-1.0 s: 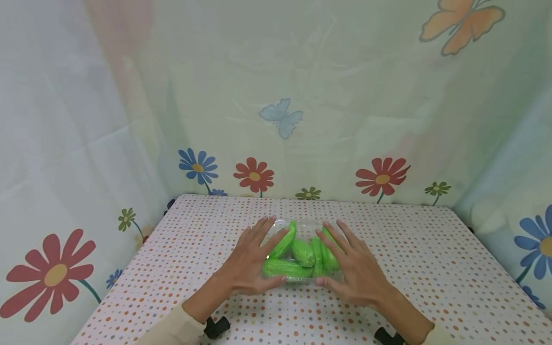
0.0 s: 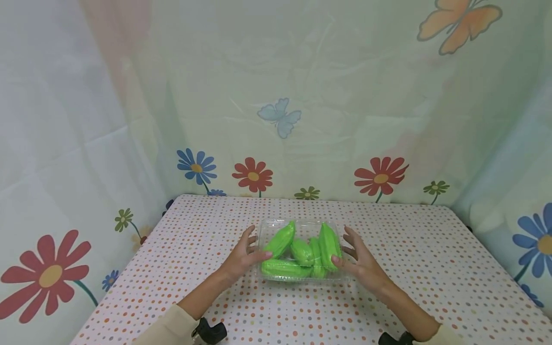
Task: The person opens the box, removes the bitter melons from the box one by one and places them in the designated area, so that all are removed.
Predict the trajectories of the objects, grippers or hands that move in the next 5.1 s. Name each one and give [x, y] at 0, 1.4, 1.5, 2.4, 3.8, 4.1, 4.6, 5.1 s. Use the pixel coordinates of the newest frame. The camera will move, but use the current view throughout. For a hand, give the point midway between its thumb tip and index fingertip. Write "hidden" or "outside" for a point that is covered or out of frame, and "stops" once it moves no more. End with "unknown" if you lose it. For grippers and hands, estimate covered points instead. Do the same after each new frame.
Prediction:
left hand: [274, 236] [276, 255] [276, 256] [275, 265] [258, 239] [258, 224] [267, 219] [271, 219]
right hand: [351, 239] [346, 257] [346, 258] [351, 267] [358, 263] [359, 258] [354, 236] [348, 215]

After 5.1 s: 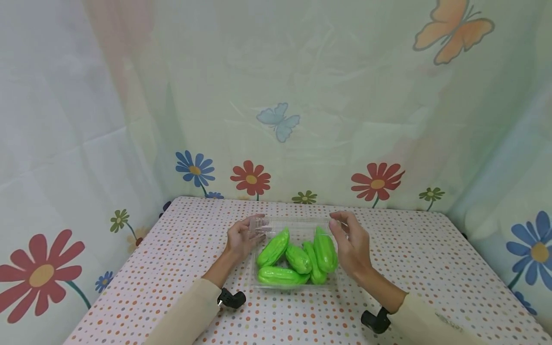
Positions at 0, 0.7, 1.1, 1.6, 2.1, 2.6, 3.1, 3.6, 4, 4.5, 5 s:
clear plastic clamshell box: [297, 254] [296, 245] [297, 244] [294, 248] [294, 250] [292, 254] [291, 253] [284, 255] stops
green bitter melon: [325, 250] [325, 250] [325, 250] [325, 250] [325, 250] [325, 250] [325, 250] [325, 250] [325, 250] [325, 250] [309, 261]
right hand: [344, 219] [344, 190] [342, 195] [339, 212] [338, 223] [335, 231] [333, 234] [333, 230] [332, 228] [323, 241] [321, 249]

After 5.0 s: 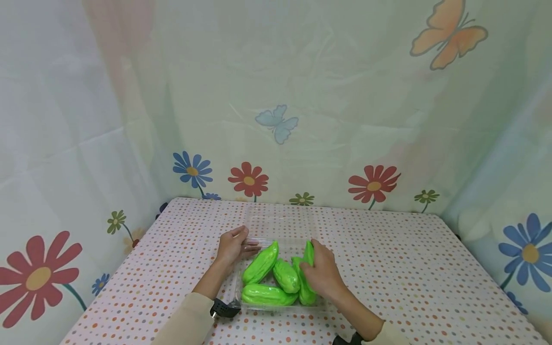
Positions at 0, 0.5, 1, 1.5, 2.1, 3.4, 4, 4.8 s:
green bitter melon: [310, 262] [309, 258] [308, 255] [314, 247] [324, 246] [340, 247] [334, 248] [333, 251]
right hand: [319, 251] [318, 248] [317, 244] [325, 236] [336, 231] [352, 233] [343, 234] [344, 231]

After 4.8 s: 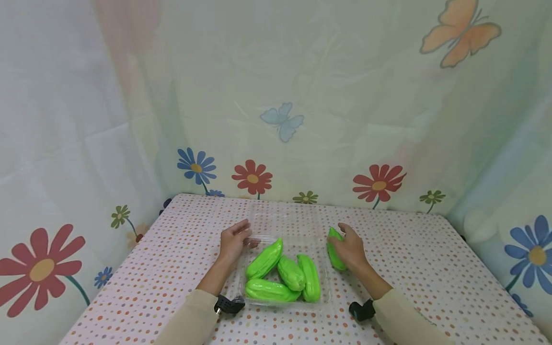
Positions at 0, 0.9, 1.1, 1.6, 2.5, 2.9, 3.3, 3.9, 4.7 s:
green bitter melon: [291, 273] [291, 273] [291, 273] [291, 273] [285, 270] [280, 267] [278, 266] [277, 265] [281, 261]
right hand: [347, 230] [337, 216] [326, 221] [300, 248] [293, 272] [292, 266] [291, 269] [285, 260] [289, 260]

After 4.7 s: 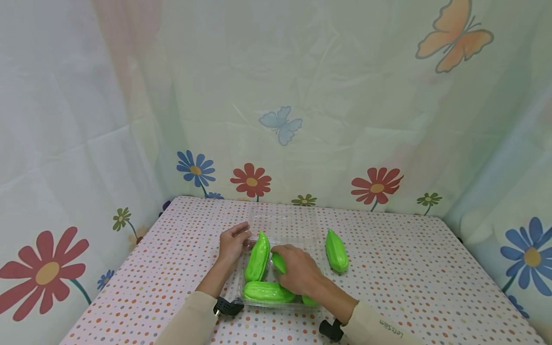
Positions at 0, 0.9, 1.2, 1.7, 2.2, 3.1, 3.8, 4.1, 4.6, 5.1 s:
green bitter melon: [280, 263] [299, 252] [309, 244] [320, 237] [332, 230] [344, 230] [347, 235] [349, 238] [350, 243] [350, 248]
right hand: [287, 261] [306, 250] [315, 242] [327, 235] [339, 227] [353, 225] [357, 226] [360, 227] [365, 231] [368, 236]

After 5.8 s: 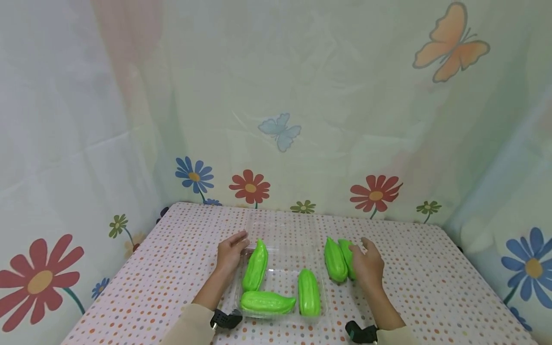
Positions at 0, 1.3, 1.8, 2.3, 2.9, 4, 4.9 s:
green bitter melon: [255, 266] [255, 266] [255, 266] [255, 266] [257, 261] [304, 250] [347, 248]
right hand: [372, 241] [300, 251] [281, 255] [270, 256] [272, 254] [319, 242] [365, 239]

